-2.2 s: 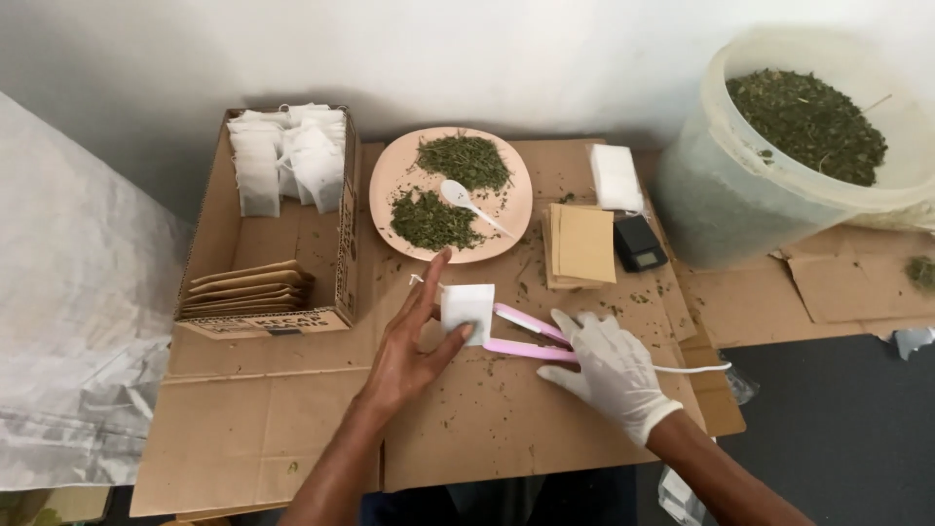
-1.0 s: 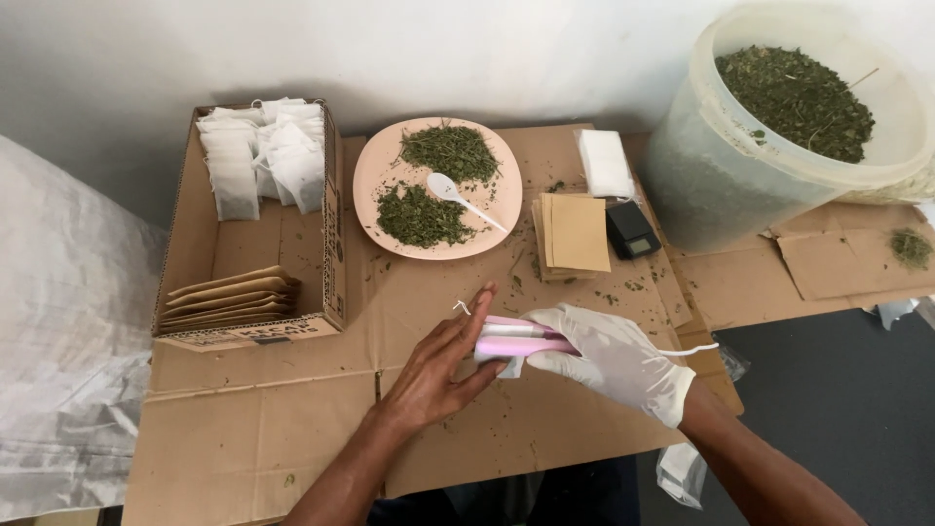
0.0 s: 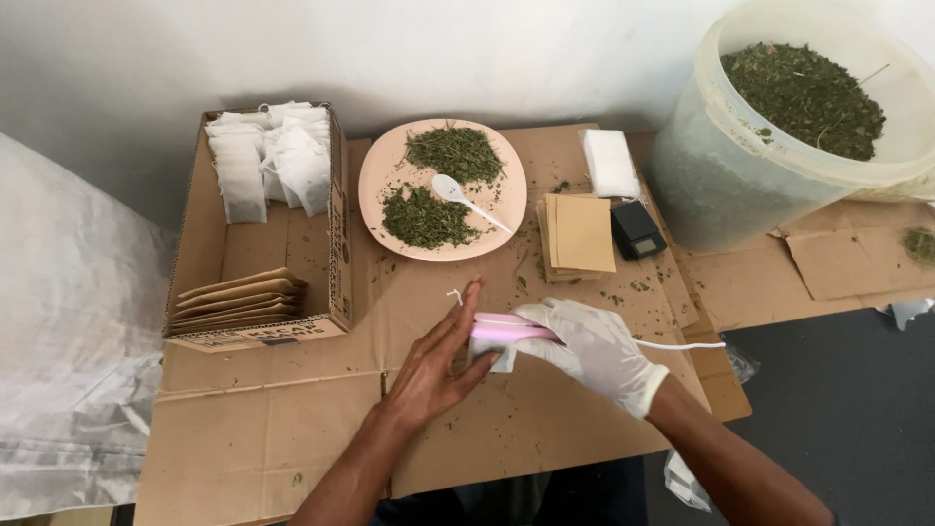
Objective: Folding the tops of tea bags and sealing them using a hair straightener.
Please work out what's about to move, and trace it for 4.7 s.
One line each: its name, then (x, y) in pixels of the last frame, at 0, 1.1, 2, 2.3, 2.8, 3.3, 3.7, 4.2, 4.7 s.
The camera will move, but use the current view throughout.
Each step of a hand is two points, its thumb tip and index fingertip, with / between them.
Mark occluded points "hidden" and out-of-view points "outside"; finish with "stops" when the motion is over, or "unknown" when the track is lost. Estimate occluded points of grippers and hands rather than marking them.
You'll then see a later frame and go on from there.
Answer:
white tea bag: (494, 352) (466, 322) (462, 320) (467, 319) (469, 323) (470, 326) (470, 327) (470, 335) (471, 336)
pink hair straightener: (516, 330) (490, 304) (488, 306) (492, 304) (494, 303) (495, 305) (495, 306) (494, 314) (493, 317)
left hand: (494, 357)/(475, 285) (472, 330)/(444, 259) (472, 323)/(440, 252) (471, 323)/(437, 252) (470, 325)/(437, 256) (469, 325)/(436, 255) (470, 326)/(433, 253) (473, 333)/(434, 252) (469, 334)/(434, 252)
right hand: (521, 344)/(520, 313) (493, 316)/(492, 291) (492, 319)/(491, 291) (493, 318)/(494, 288) (492, 310)/(489, 289) (493, 315)/(488, 301) (491, 315)/(489, 300) (491, 326)/(494, 298) (492, 331)/(492, 300)

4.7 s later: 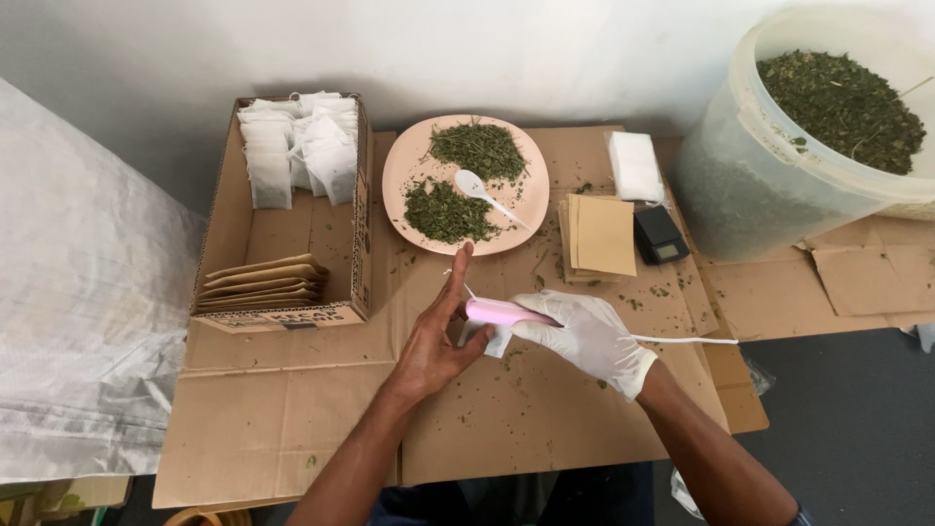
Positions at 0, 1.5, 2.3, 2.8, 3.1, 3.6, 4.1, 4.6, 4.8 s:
white tea bag: (491, 332) (494, 335) (493, 335) (484, 325) (465, 310) (465, 309) (466, 310) stops
pink hair straightener: (513, 314) (514, 314) (514, 315) (526, 304) (554, 300) (540, 318) (554, 330) stops
left hand: (489, 329)/(459, 246) (490, 331)/(458, 245) (489, 334)/(458, 249) (478, 326)/(441, 241) (461, 315)/(418, 235) (461, 314)/(416, 229) (460, 313)/(416, 233) (461, 317)/(419, 236) (471, 320)/(424, 233)
right hand: (511, 327)/(512, 297) (511, 325)/(511, 296) (511, 326)/(510, 296) (517, 315)/(521, 276) (544, 329)/(553, 286) (532, 342)/(540, 293) (605, 291)/(604, 242) (616, 277)/(609, 263) (616, 233)/(622, 218)

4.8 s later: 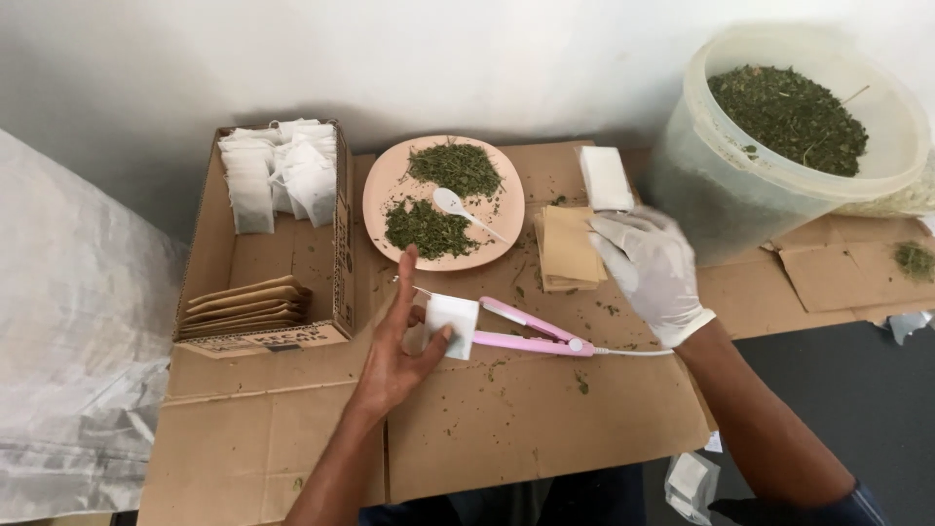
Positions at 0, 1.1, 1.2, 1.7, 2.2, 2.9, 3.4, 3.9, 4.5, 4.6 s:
white tea bag: (450, 324) (475, 340) (480, 318) (504, 278) (509, 358) (514, 352) (527, 365) (524, 369) hidden hidden
brown paper envelope: (576, 244) (461, 380) (451, 337) (447, 375) (477, 347) (487, 334) (493, 343) (493, 356) (503, 364) (505, 353)
left hand: (450, 331)/(400, 249) (476, 349)/(449, 252) (475, 349)/(395, 248) (414, 320)/(416, 269) (468, 357)/(413, 281) (495, 352)/(495, 304) (493, 370)/(503, 298) (471, 380)/(503, 301) (491, 388)/(522, 304) (480, 388)/(515, 301)
right hand: (587, 241)/(591, 227) (482, 322)/(487, 313) (491, 311)/(483, 294) (525, 274)/(509, 268) (485, 338)/(487, 327) (469, 333)/(485, 343) (504, 333)/(503, 325) (512, 358)/(496, 332) (525, 374)/(512, 362) (543, 370)/(518, 348)

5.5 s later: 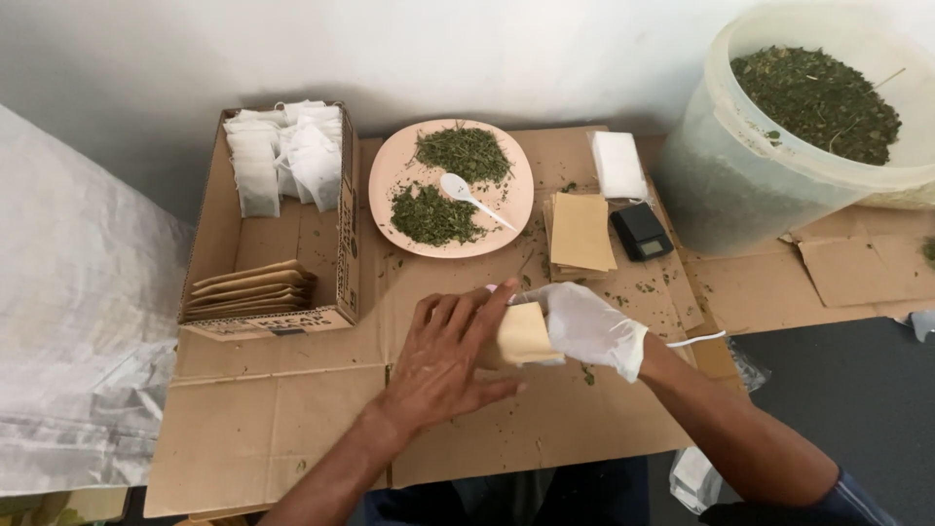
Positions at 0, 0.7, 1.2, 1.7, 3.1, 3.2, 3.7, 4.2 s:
white tea bag: hidden (565, 304) (541, 300) (518, 288) (517, 298) (513, 298) hidden hidden
brown paper envelope: (522, 333) (501, 328) (509, 330) (501, 326) (501, 315) (498, 315) (501, 311) (505, 299)
left hand: (515, 389)/(516, 281) (511, 357)/(490, 280) (524, 367)/(496, 281) (522, 356)/(475, 265) (513, 335)/(501, 277) (511, 334)/(501, 279) (482, 311)/(506, 267) (465, 323)/(470, 287)
right hand: (525, 332)/(490, 308) (549, 316)/(540, 304) (533, 309)/(528, 294) (507, 297)/(499, 275) (507, 311)/(502, 297) (505, 316)/(497, 302) (485, 334)/(471, 302) (528, 319)/(504, 297)

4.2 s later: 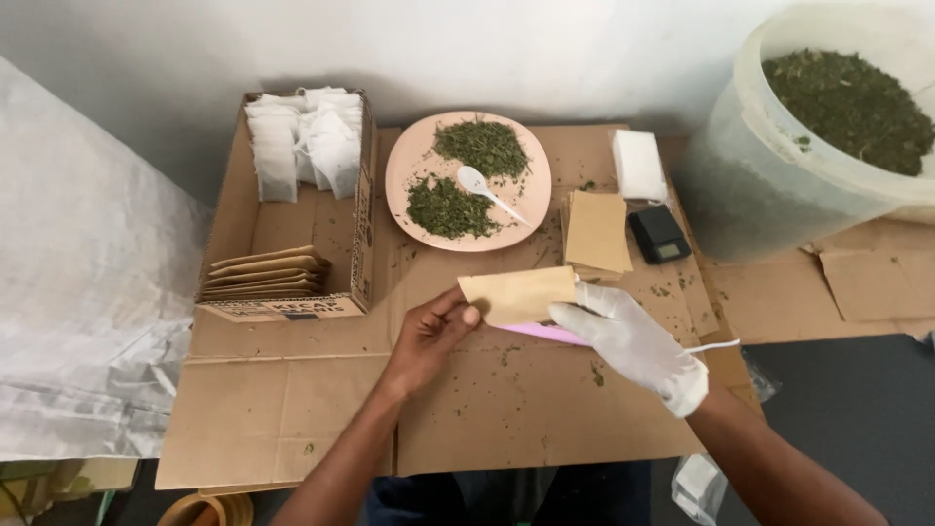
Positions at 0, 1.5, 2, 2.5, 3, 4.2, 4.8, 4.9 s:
brown paper envelope: (517, 295) (523, 320) (512, 313) (511, 317) (497, 319) (501, 332) stops
left hand: (475, 317)/(482, 282) (491, 337)/(493, 304) (498, 341)/(487, 319) (493, 343)/(483, 324) (481, 339)/(472, 321) (495, 354)/(479, 340) stops
right hand: (540, 316)/(517, 293) (530, 340)/(497, 323) (567, 304)/(558, 289) (562, 331)/(556, 263) (547, 331)/(550, 325) (552, 312)/(536, 305) (537, 316)/(518, 292) (528, 326)/(517, 297)

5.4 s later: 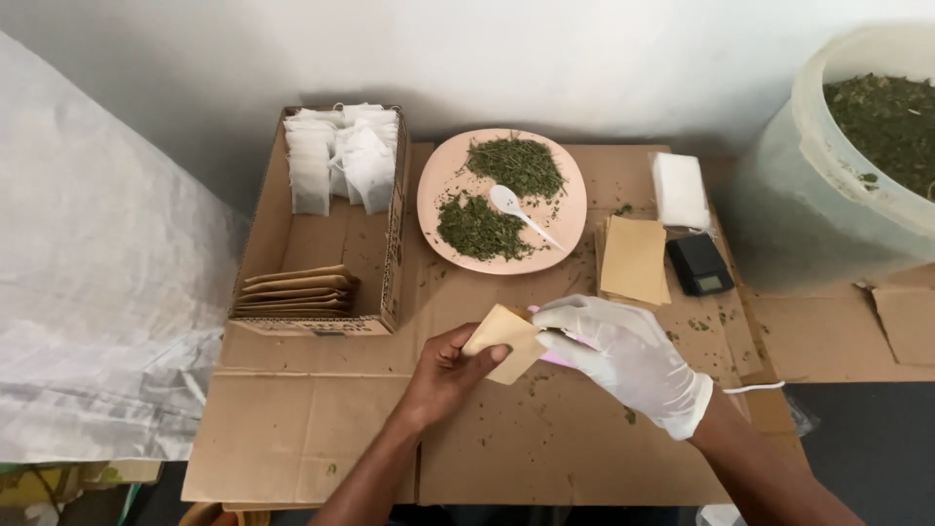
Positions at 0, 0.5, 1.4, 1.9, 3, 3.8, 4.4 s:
brown paper envelope: (505, 343) (493, 315) (495, 334) (500, 333) (507, 324) (499, 325) (508, 326)
left hand: (505, 352)/(513, 331) (490, 325)/(493, 306) (475, 334)/(495, 304) (470, 326)/(497, 303) (465, 321)/(489, 302) (463, 323)/(490, 291) (479, 339)/(503, 306)
right hand: (544, 335)/(536, 325) (537, 318)/(537, 252) (518, 338)/(519, 318) (523, 343)/(526, 322) (535, 319)/(531, 301) (544, 316)/(528, 303) (542, 333)/(526, 313)

